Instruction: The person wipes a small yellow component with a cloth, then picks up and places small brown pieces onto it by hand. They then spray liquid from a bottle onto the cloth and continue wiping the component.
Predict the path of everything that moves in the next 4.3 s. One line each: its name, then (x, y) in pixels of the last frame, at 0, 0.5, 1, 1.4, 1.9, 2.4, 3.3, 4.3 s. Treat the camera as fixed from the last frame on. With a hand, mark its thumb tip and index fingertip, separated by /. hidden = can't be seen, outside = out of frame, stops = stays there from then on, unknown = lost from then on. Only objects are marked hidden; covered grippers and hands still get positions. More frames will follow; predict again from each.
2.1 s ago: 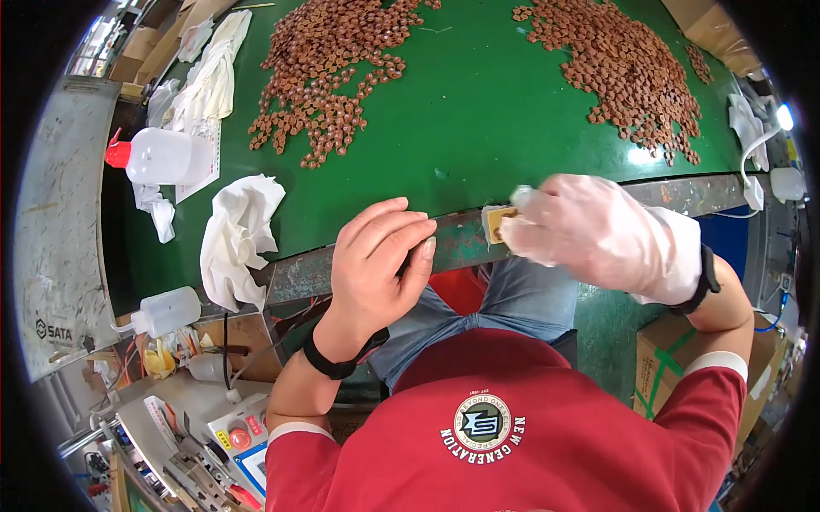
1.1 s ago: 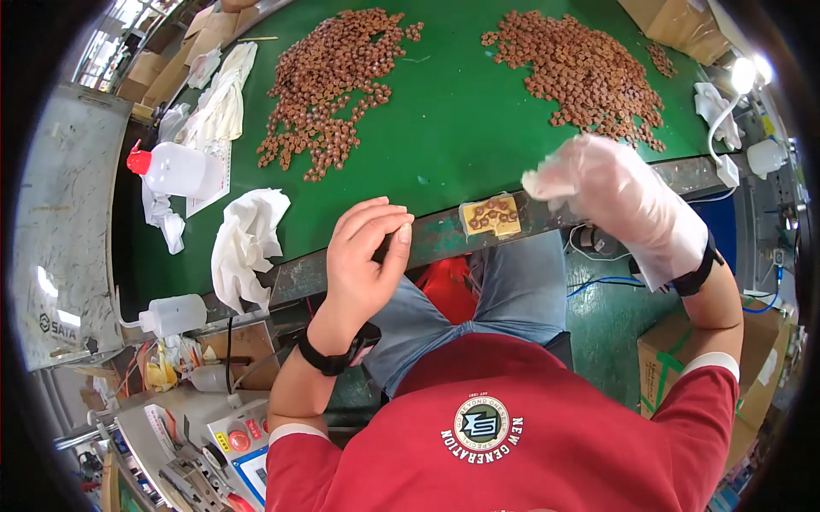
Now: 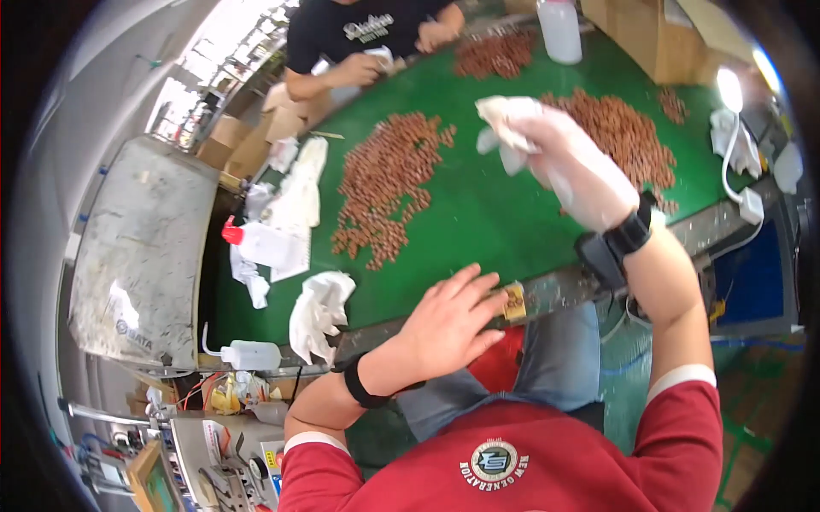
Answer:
white wiping cloth: (505, 119) (497, 130) (474, 188) (475, 194) (471, 201) (465, 184) (479, 193) (472, 191)
squeeze bottle with red nozzle: (266, 244) (266, 244) (266, 244) (266, 244) (266, 244) (266, 244) (266, 244) (341, 250)
left hand: (494, 336)/(503, 297) (453, 218)/(452, 187) (464, 203)/(462, 185) (462, 199)/(460, 198) (450, 193)/(448, 196) (463, 200)/(457, 190) (293, 213)/(247, 195) (337, 243)/(325, 199)
right hand: (517, 125)/(487, 115) (503, 125)/(485, 133) (484, 166)/(468, 177) (479, 175)/(468, 183) (493, 161)/(471, 169) (480, 178)/(477, 174) (478, 192)/(470, 192) (478, 178)/(471, 204)

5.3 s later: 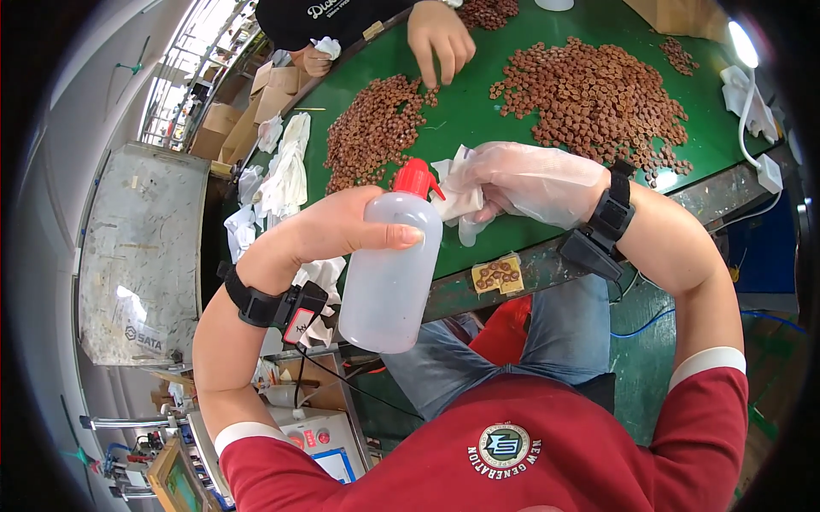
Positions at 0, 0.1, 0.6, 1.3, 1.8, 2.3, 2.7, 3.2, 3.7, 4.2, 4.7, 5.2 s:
white wiping cloth: (457, 192) (458, 193) (461, 211) (454, 206) (439, 159) (450, 158) (445, 159) (458, 157) (469, 176) (505, 277) stops
squeeze bottle with red nozzle: (391, 266) (389, 269) (386, 281) (378, 274) (384, 234) (263, 201) (261, 237) stops
left hand: (421, 237)/(412, 230) (423, 241)/(412, 232) (416, 248)/(406, 240) (407, 239)/(395, 228) (395, 241)/(379, 174) (265, 197)/(247, 182) (243, 226)/(213, 225) (437, 179)/(434, 168) (445, 191)/(453, 187) (414, 265)/(404, 250) (415, 271)/(410, 259) (415, 270)/(412, 259)
right hand: (466, 180)/(460, 208) (466, 189)/(461, 213) (467, 206)/(451, 220) (464, 211)/(443, 219) (446, 155)/(431, 166) (455, 141)/(441, 147) (457, 146)/(442, 152) (459, 151)/(439, 153) (464, 175)/(451, 162) (534, 295)/(495, 281) (542, 291)/(505, 279) (544, 296)/(509, 281)

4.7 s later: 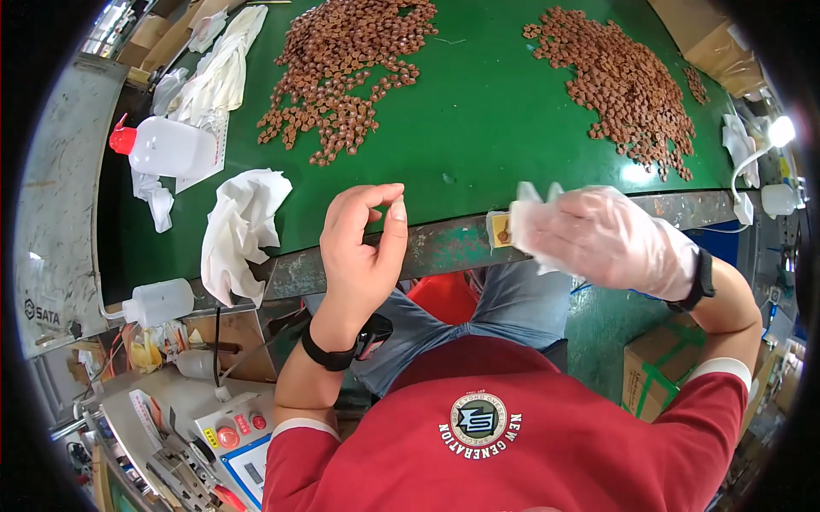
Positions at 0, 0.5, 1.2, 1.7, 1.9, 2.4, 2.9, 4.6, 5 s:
white wiping cloth: (525, 227) (531, 232) (488, 231) (504, 227) (527, 227) (546, 227) (548, 225) (519, 224) (486, 233)
right hand: (557, 255)/(527, 236) (562, 262)/(538, 239) (528, 252)/(504, 230) (532, 244)/(505, 235) (555, 247)/(531, 236) (579, 241)/(554, 225) (576, 250)/(555, 239) (551, 253)/(517, 239) (533, 245)/(496, 234)

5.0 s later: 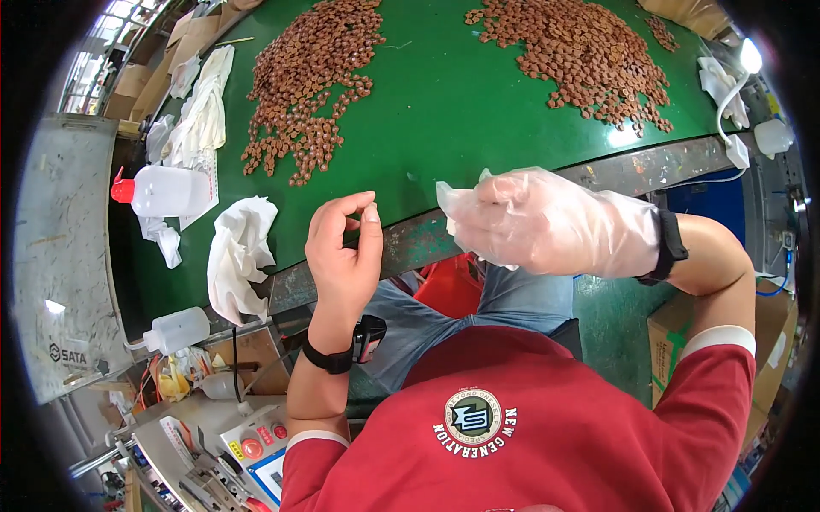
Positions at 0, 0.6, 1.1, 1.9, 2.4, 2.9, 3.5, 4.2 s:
white wiping cloth: (456, 223) (626, 112) (638, 104) (592, 139) (545, 193) (473, 206) (499, 148) (646, 103)
left hand: (372, 210)/(369, 199) (407, 225)/(404, 200) (478, 239)/(477, 188) (517, 223)/(503, 168) (491, 206)/(493, 183) (393, 201)/(388, 185) (396, 203)/(393, 188) (464, 216)/(462, 183)
right hand: (507, 226)/(465, 221) (652, 139)/(635, 106) (654, 119)/(642, 92) (612, 157)/(592, 136) (530, 217)/(522, 181) (481, 212)/(465, 193) (496, 177)/(488, 143) (630, 96)/(622, 83)

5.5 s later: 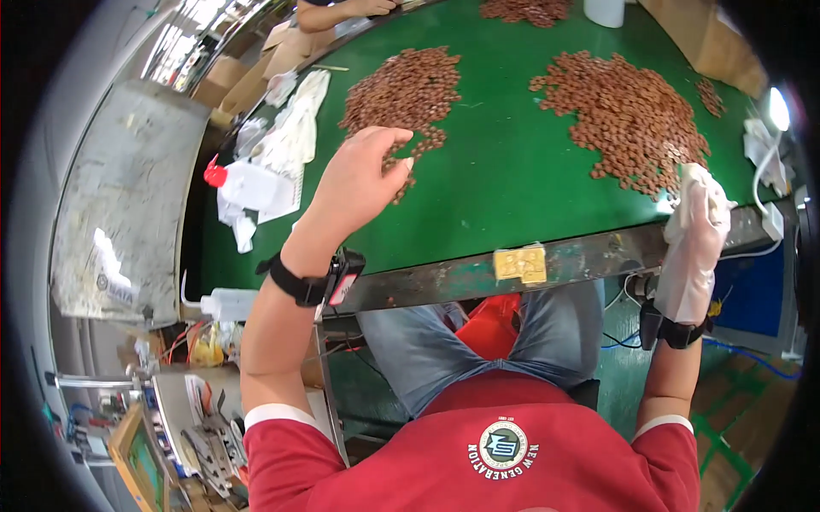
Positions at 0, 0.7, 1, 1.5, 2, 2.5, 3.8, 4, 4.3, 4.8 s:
white wiping cloth: (698, 189) (700, 184) (702, 186) (697, 185) (698, 187) (700, 186) (535, 268) (473, 279) (512, 266) (524, 265)
bunch of small brown buttons: hidden (397, 185) (399, 184) (529, 254) (530, 263) (531, 262) (492, 264) stops
left hand: (406, 163)/(401, 129) (406, 200)/(402, 184) (419, 194)/(417, 187) (515, 257)/(516, 239) (498, 308)/(519, 263) (499, 303)/(521, 259) (441, 259)/(440, 237) (444, 258)/(445, 237) (445, 260)/(445, 238) (447, 264)/(446, 243)
right hand: (693, 183)/(686, 168) (696, 178)/(690, 163) (699, 179)/(692, 164) (696, 177)/(692, 163) (698, 180)/(691, 164) (697, 178)/(691, 162) (545, 281)/(531, 249) (504, 290)/(491, 264) (520, 279)/(517, 258) (520, 275)/(518, 264)

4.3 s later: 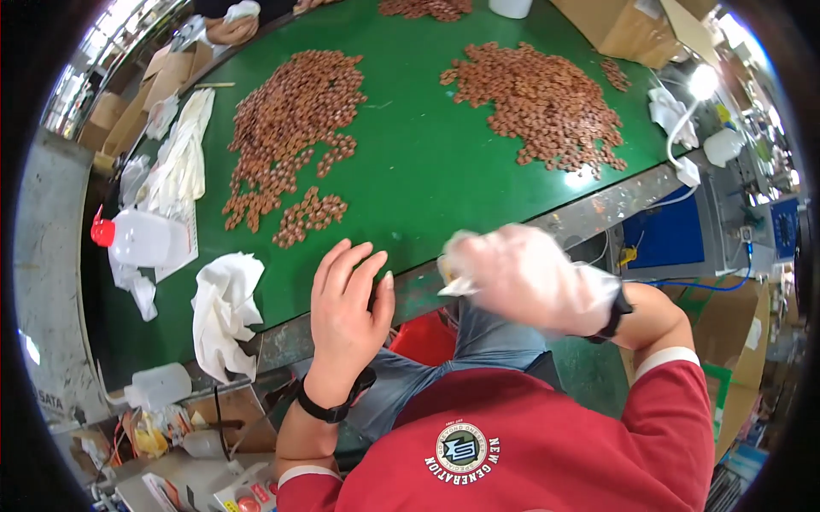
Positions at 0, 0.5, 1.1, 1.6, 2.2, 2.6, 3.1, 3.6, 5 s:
white wiping cloth: (457, 269) (472, 265) (440, 288) (467, 270) (447, 283) (547, 214) (491, 254) (498, 249) (494, 267)
right hand: (468, 281)/(461, 260) (469, 277)/(466, 266) (464, 286)/(450, 266) (470, 276)/(465, 257) (465, 286)/(455, 271) (528, 220)/(531, 207) (488, 265)/(474, 251) (502, 258)/(487, 243) (511, 271)/(485, 257)

